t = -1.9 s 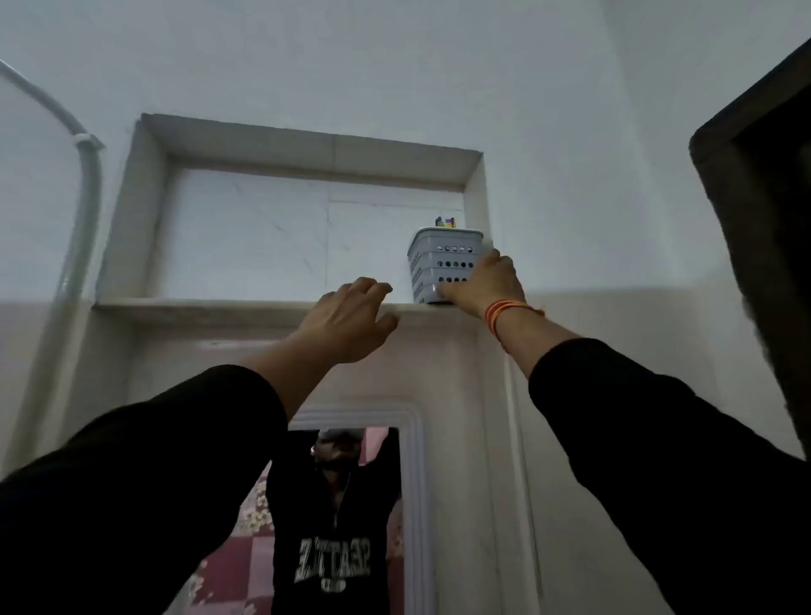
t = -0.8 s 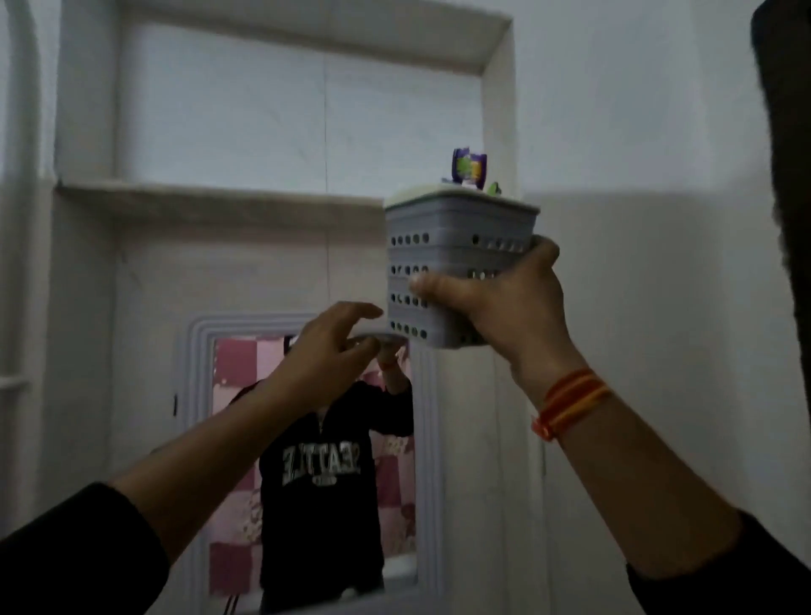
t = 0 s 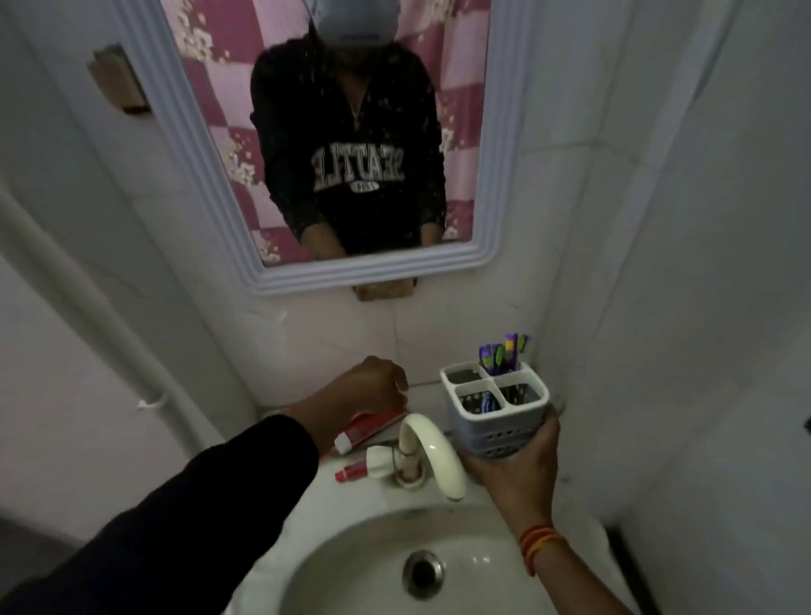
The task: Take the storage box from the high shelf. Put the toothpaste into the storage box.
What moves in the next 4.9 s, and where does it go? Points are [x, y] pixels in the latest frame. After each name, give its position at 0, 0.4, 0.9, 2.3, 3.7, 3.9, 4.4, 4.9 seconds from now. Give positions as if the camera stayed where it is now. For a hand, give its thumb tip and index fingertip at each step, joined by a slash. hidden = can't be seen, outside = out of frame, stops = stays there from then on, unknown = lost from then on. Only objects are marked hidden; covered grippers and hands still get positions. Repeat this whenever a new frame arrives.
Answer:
grey perforated storage box: [495, 408] [488, 444] [489, 452] [490, 447] [486, 446] [495, 458] [495, 459] [490, 446]
dark red toothpaste tube with white cap: [369, 431] [393, 411] [418, 390] [517, 451] [509, 452] [512, 453] [516, 459] [518, 458]
red toothpaste tube with red cap: [354, 470] [354, 470] [354, 470] [354, 470] [424, 344] [501, 389] [507, 449] [511, 448]
small red toothpaste tube: hidden hidden hidden hidden hidden [373, 431] [373, 431] [380, 413]
left hand: [402, 400]/[400, 393] [401, 414]/[398, 392] [421, 410]/[410, 380] [440, 386]/[443, 380] [463, 368]/[451, 358] [527, 394]/[516, 399] [526, 410]/[514, 402] [381, 409]/[375, 397]
right hand: [450, 452]/[526, 393] [446, 495]/[511, 436] [453, 515]/[513, 447] [472, 503]/[506, 433] [464, 502]/[497, 436] [466, 502]/[505, 436] [470, 503]/[506, 437] [488, 462]/[503, 437]

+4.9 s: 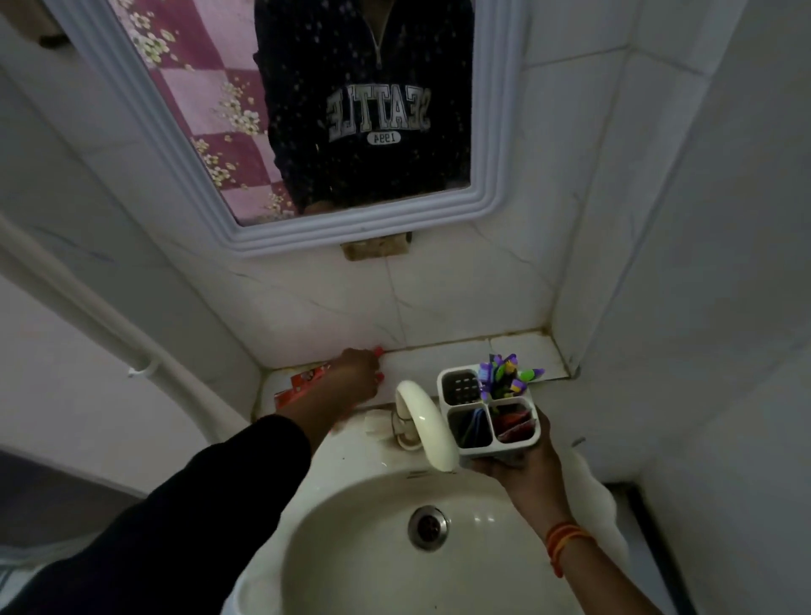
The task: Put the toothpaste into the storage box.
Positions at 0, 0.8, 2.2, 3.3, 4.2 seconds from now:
small red toothpaste tube: [378, 377] [476, 378] [478, 430] [477, 429] hidden
red Closeup toothpaste tube: hidden hidden [369, 362] [436, 388] [468, 424]
flat red toothpaste tube: [307, 377] [307, 377] [307, 377] hidden [345, 363]
left hand: [379, 373]/[374, 360] [461, 377]/[472, 352] [359, 388]/[363, 358] [463, 395]/[456, 360] [338, 380]/[349, 360]
right hand: [485, 430]/[504, 405] [501, 427]/[498, 407] [481, 449]/[502, 408] [466, 460]/[500, 412] [466, 454]/[499, 409]

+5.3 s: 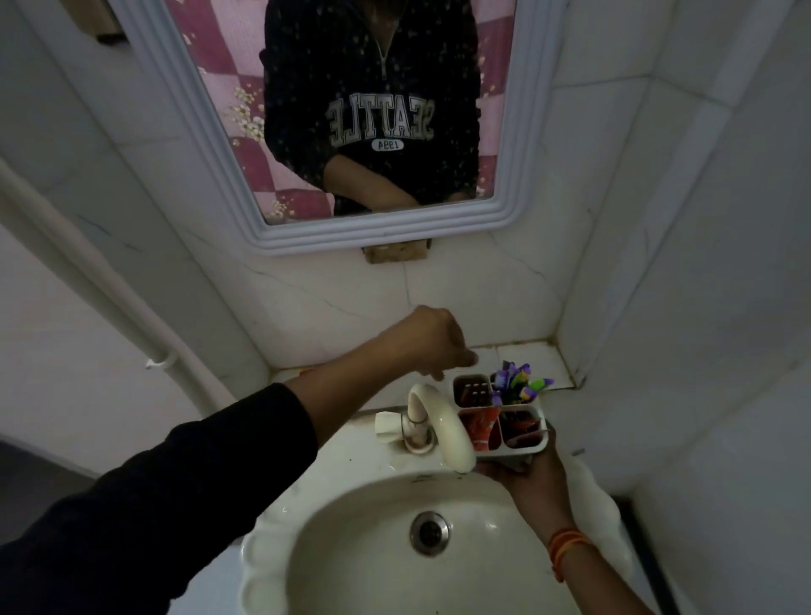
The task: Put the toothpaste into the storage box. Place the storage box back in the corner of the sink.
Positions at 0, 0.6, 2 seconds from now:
grey perforated storage box: [499, 418] [497, 417] [518, 385]
dark red toothpaste tube with white cap: [525, 436] [524, 437] [543, 406]
red toothpaste tube with red cap: [520, 425] [521, 425] [540, 393]
red Closeup toothpaste tube: [480, 427] [484, 428] [496, 394]
left hand: [474, 356]/[456, 364] [337, 387]/[339, 369] [501, 319]/[479, 349]
right hand: [476, 472]/[510, 418] [478, 467]/[509, 419] [502, 429]/[529, 384]

